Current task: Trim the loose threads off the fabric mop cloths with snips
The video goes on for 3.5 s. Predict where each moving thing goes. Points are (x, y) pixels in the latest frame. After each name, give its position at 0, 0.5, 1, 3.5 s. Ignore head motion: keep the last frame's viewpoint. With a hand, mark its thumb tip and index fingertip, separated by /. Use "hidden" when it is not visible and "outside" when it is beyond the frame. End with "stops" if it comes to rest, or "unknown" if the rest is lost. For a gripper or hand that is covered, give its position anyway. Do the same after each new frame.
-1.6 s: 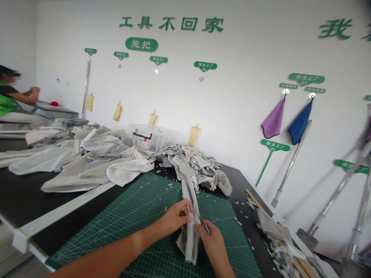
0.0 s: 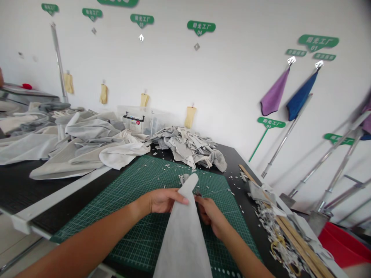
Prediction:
light gray fabric mop cloth: (184, 233) (197, 237) (179, 233) (186, 223)
left hand: (187, 203)/(193, 200) (188, 215)/(197, 206) (186, 183)/(192, 184) (176, 173)/(179, 174)
right hand: (194, 195)/(202, 206) (193, 203)/(201, 211) (199, 194)/(208, 206) unknown

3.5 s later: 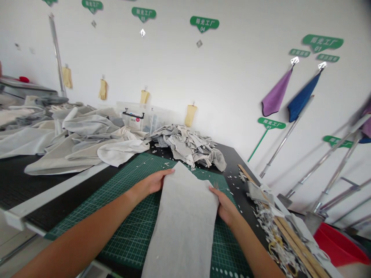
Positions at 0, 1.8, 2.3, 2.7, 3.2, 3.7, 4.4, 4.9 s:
light gray fabric mop cloth: (184, 222) (184, 222) (186, 223) (180, 225) (179, 236) stops
small metal thread snips: hidden (227, 187) (213, 177) (181, 173) (177, 172) (175, 173) stops
left hand: (175, 172)/(178, 173) (169, 167)/(170, 166) (172, 168)/(173, 169) (173, 171)/(175, 172) (171, 170)/(172, 171) (172, 171)/(173, 172) (172, 172)/(173, 174) (172, 173)/(173, 176)

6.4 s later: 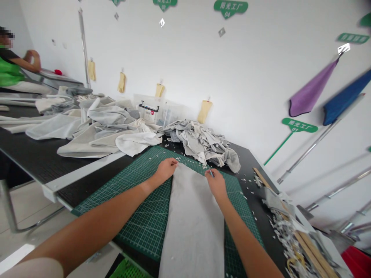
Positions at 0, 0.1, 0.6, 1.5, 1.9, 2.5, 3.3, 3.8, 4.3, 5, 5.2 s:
light gray fabric mop cloth: (194, 222) (192, 222) (187, 222) (185, 224) (186, 224) (186, 225) (186, 227) stops
small metal thread snips: (210, 172) (219, 177) (219, 178) (219, 179) (221, 178) (221, 177) (215, 179) stops
left hand: (177, 165)/(178, 164) (174, 164)/(175, 162) (175, 164)/(178, 160) (208, 180)/(209, 178) (206, 182)/(207, 184) (209, 180)/(209, 180) stops
right hand: (208, 173)/(208, 173) (216, 177)/(215, 178) (212, 182)/(219, 189) (214, 180)/(222, 187) (217, 179)/(224, 187) (216, 179)/(216, 180) (216, 178)/(215, 183) unknown

